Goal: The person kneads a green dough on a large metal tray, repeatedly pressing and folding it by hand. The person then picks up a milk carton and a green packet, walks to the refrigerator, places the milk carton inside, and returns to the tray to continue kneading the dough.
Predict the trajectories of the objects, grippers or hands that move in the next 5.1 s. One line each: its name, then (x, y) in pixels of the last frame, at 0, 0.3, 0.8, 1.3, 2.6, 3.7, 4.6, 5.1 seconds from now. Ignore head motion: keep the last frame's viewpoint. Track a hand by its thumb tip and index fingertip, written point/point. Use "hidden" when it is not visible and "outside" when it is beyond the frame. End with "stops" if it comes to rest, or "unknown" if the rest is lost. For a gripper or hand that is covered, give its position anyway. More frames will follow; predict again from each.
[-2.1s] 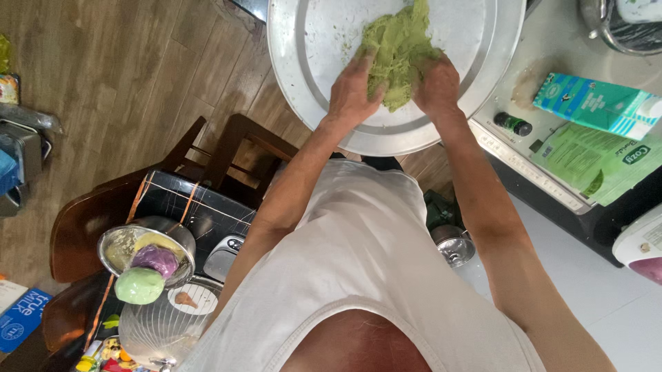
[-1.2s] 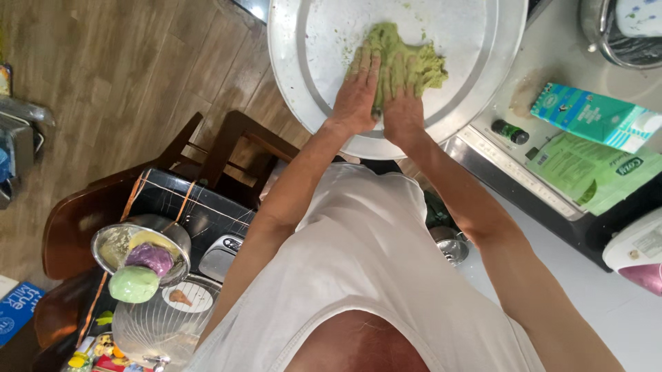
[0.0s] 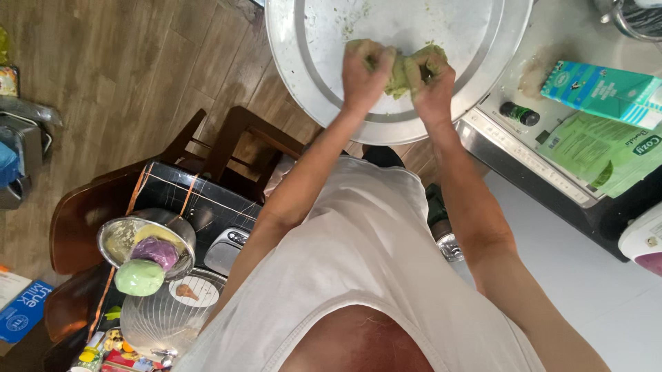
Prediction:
green dough lump: (399, 70) (393, 74) (392, 54) (400, 55) (389, 43) (393, 62) (389, 74) (388, 62)
left hand: (385, 50)/(378, 53) (380, 77)/(391, 46) (396, 18)/(388, 25) (389, 55)/(383, 31) (390, 84)/(370, 48) (378, 50)/(373, 42) (383, 73)/(381, 50) (387, 27)/(379, 34)
right hand: (407, 60)/(410, 66) (397, 75)/(410, 42) (397, 32)/(404, 29) (405, 65)/(413, 26) (402, 48)/(398, 54) (388, 71)/(406, 38) (375, 84)/(386, 55) (400, 48)/(406, 36)

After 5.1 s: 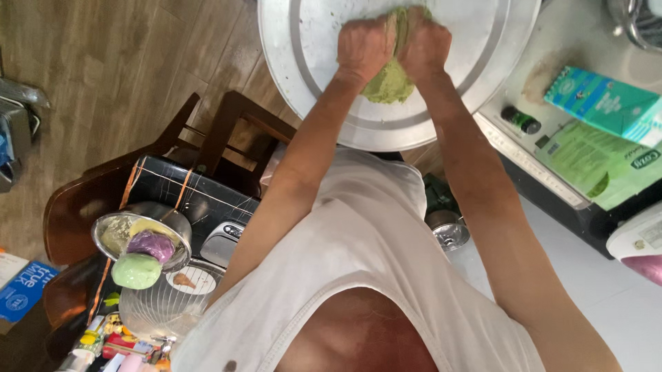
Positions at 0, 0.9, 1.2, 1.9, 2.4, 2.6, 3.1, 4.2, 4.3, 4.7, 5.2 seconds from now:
green dough lump: (392, 58) (390, 36) (390, 50) (389, 49) (393, 42) (393, 39) (389, 54) (394, 67) (397, 73) (393, 29) (386, 38)
left hand: (393, 23)/(384, 29) (408, 69)/(383, 24) (381, 41)/(382, 30) (378, 80)/(345, 27) (405, 69)/(375, 29) (390, 55)/(378, 69) (360, 39)/(365, 26) (396, 75)/(383, 49) (401, 93)/(386, 48) (392, 44)/outside (379, 38)/(377, 17)
right hand: (405, 42)/(413, 29) (362, 101)/(377, 45) (410, 85)/(396, 61) (408, 11)/(413, 5) (380, 76)/(388, 29) (386, 75)/(388, 32) (381, 66)/(375, 47) (404, 56)/(407, 45) (417, 48)/(423, 31) (416, 4)/outside (375, 36)/(384, 9)

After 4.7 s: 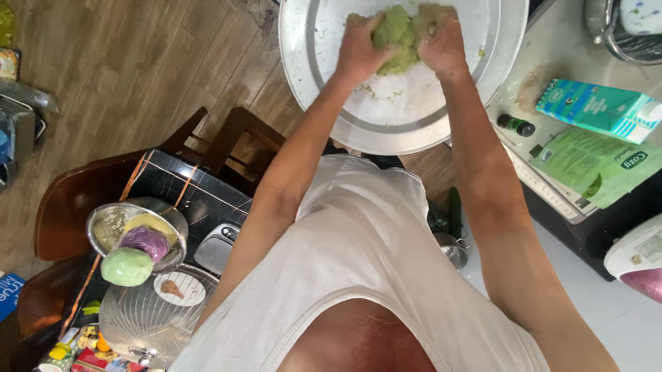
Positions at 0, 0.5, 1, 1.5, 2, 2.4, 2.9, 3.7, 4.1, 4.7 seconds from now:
green dough lump: (397, 39) (391, 46) (390, 37) (388, 41) (389, 33) (384, 35) stops
left hand: (397, 52)/(380, 13) (386, 44)/(383, 28) (372, 8)/(374, 8) (403, 79)/(379, 41) (387, 23)/(390, 30) (367, 68)/(346, 36) (369, 66)/(343, 36) (369, 70)/(346, 38) (370, 71)/(345, 39) (381, 65)/(377, 52)
right hand: (419, 16)/(420, 6) (382, 44)/(390, 21) (406, 1)/outside (377, 97)/(385, 43) (408, 52)/(401, 17) outside (406, 23)/(400, 7) (404, 48)/(399, 32) (403, 57)/(401, 29) (400, 48)/(402, 37)

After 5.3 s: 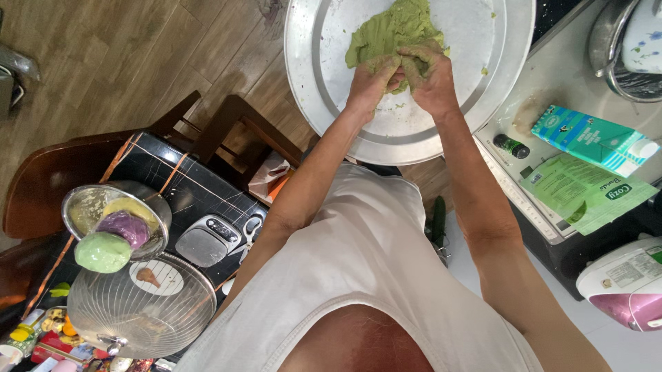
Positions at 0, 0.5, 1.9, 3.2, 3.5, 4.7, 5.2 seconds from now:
green dough lump: (396, 41) (396, 42) (397, 39) (399, 41) (396, 50) (402, 55) (386, 56)
left hand: (395, 59)/(402, 63) (400, 62)/(405, 65) (394, 66)/(399, 74) (374, 75)/(344, 45) (386, 95)/(359, 50) (393, 92)/(364, 44) (374, 77)/(358, 43)

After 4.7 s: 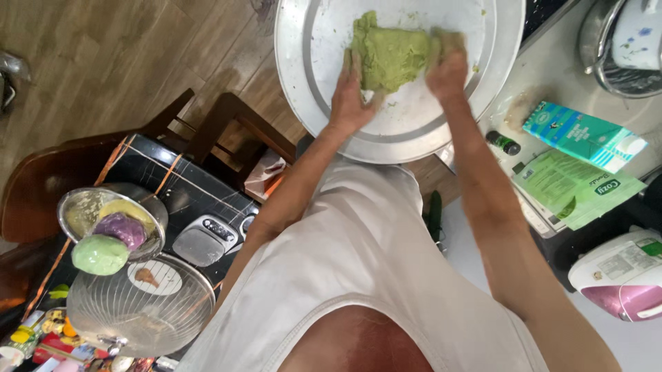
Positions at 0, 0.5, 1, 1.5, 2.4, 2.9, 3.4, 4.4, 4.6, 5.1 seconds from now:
green dough lump: (390, 56) (375, 57) (369, 53) (376, 58) (372, 63) (373, 59) stops
left hand: (382, 93)/(352, 46) (362, 79)/(347, 45) (336, 61)/(342, 48) (338, 62)/(340, 45) (357, 90)/(355, 70) (358, 93)/(355, 91) (354, 94)/(356, 90) (365, 76)/(365, 76) (369, 81)/(367, 77) (363, 89)/(364, 79)
right hand: (435, 40)/(435, 30) (388, 47)/(393, 46) (361, 66)/(360, 43) (415, 40)/(410, 25) (407, 71)/(406, 66) (391, 67)/(385, 55) (396, 73)/(395, 63) (367, 86)/(373, 78) (380, 80)/(381, 75) outside

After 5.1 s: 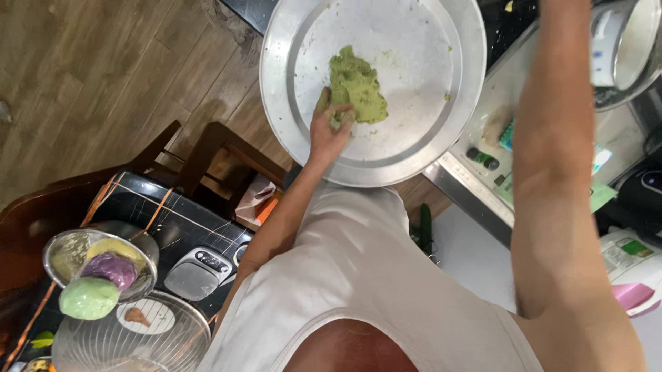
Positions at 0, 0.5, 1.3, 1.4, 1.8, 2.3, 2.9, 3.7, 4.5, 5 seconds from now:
green dough lump: (357, 87) (357, 87) (356, 94) (354, 95) (365, 105) (372, 104) (377, 119) (374, 108) (375, 54) (340, 77)
left hand: (350, 117)/(350, 108) (344, 117)/(341, 103) (361, 123)/(329, 94) (359, 123)/(331, 93) (354, 125)/(346, 104) (358, 100)/(344, 91) (367, 114)/(364, 96) (369, 87)/(363, 78) (305, 76)/(312, 65) (304, 85)/(309, 73)
right hand: (440, 8)/(443, 7) outside (340, 76)/(344, 64) (347, 88)/(350, 78) (369, 130)/(359, 118) (383, 96)/(387, 80) (384, 113)/(389, 89) (383, 98)/(380, 87) (370, 75)/(391, 26) (339, 68)/(357, 44)

